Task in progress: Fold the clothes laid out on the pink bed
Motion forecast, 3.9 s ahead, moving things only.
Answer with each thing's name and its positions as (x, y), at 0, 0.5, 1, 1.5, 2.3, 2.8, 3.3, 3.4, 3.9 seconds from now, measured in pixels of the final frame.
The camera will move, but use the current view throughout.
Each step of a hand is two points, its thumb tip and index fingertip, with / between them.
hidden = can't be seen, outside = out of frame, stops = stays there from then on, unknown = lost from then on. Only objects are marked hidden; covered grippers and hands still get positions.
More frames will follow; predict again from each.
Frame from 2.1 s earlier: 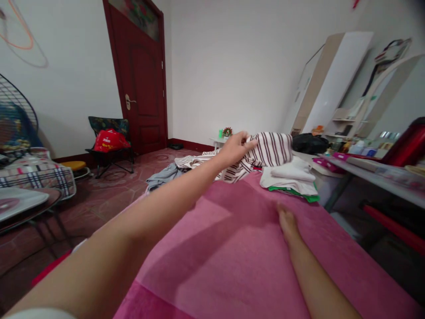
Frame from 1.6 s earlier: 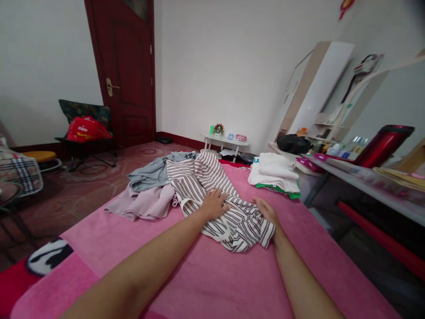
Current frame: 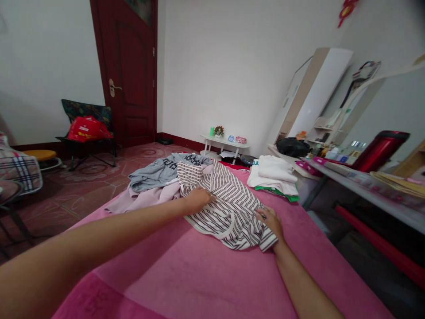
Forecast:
black and white striped shirt: (227, 204) (224, 203) (235, 194) (236, 271) (229, 192) (229, 186) stops
left hand: (204, 201)/(214, 201) (175, 194)/(194, 193) (183, 184)/(190, 187) (189, 180)/(191, 181) (197, 203)/(197, 204) (197, 186)/(201, 186) (212, 200)/(209, 196) (211, 190)/(209, 191) (206, 186)/(207, 187)
right hand: (261, 213)/(258, 209) (269, 257)/(254, 222) (290, 212)/(287, 207) unknown

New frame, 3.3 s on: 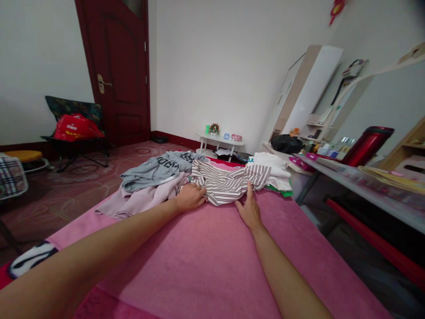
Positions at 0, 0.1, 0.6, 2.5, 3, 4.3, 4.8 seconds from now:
left hand: (207, 199)/(204, 195) (206, 189)/(204, 189) (201, 185)/(202, 185) unknown
right hand: (238, 201)/(250, 182) (239, 200)/(251, 182) (239, 199)/(239, 192) (238, 201)/(242, 197) (272, 199)/(269, 200) (268, 200)/(265, 200) (268, 200)/(265, 200)

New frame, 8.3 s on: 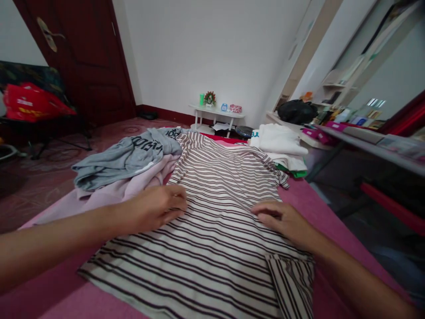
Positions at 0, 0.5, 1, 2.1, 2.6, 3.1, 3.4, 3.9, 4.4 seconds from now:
black and white striped shirt: (218, 217) (223, 219) (226, 257) (222, 201) (224, 202) (225, 205) (224, 204) (219, 213) (209, 213)
right hand: (259, 217)/(251, 211) outside unknown

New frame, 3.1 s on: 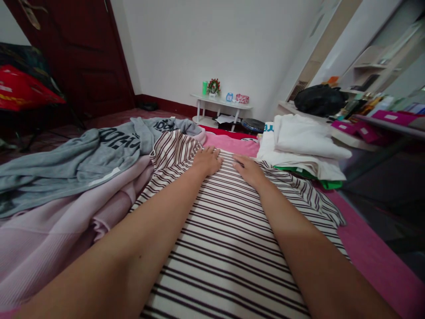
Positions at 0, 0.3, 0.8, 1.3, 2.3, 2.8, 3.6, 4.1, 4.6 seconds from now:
black and white striped shirt: (227, 226) (225, 223) (218, 246) (202, 245) (219, 306) (219, 281) (248, 261) (244, 244) (248, 253)
left hand: (224, 158)/(222, 151) (226, 161)/(221, 152) (223, 189)/(217, 172) (165, 161)/(153, 143) (148, 307)/(168, 235) unknown

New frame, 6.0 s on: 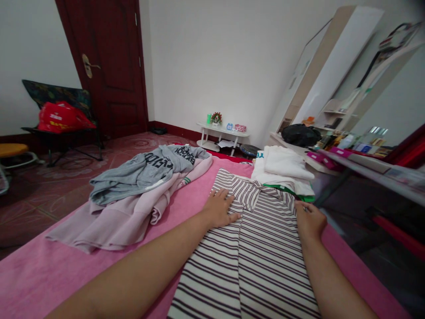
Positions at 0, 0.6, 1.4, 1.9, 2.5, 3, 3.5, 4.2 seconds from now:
black and white striped shirt: (247, 241) (229, 249) (233, 251) (231, 243) (237, 226) (238, 225) (235, 225) (234, 225)
left hand: (241, 215)/(235, 197) (231, 195)/(230, 185) (235, 197)/(236, 190) (224, 191)/(226, 190) (246, 200)/(255, 197) (249, 209)/(262, 211) (223, 178)/(223, 170) (223, 176)/(225, 170)
right hand: (294, 201)/(294, 201) (268, 240)/(259, 217) unknown

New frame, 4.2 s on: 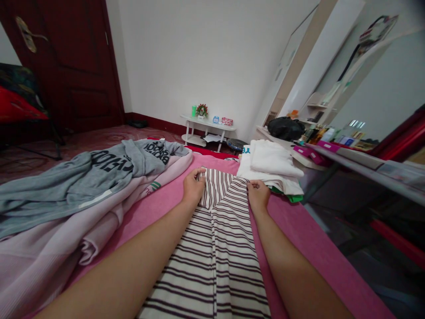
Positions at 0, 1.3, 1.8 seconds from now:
black and white striped shirt: (216, 237) (216, 244) (211, 276)
left hand: (203, 178)/(205, 170) (225, 196)/(222, 184) (217, 215)/(210, 194)
right hand: (250, 183)/(249, 184) (226, 192)/(225, 183) (234, 213)/(235, 198)

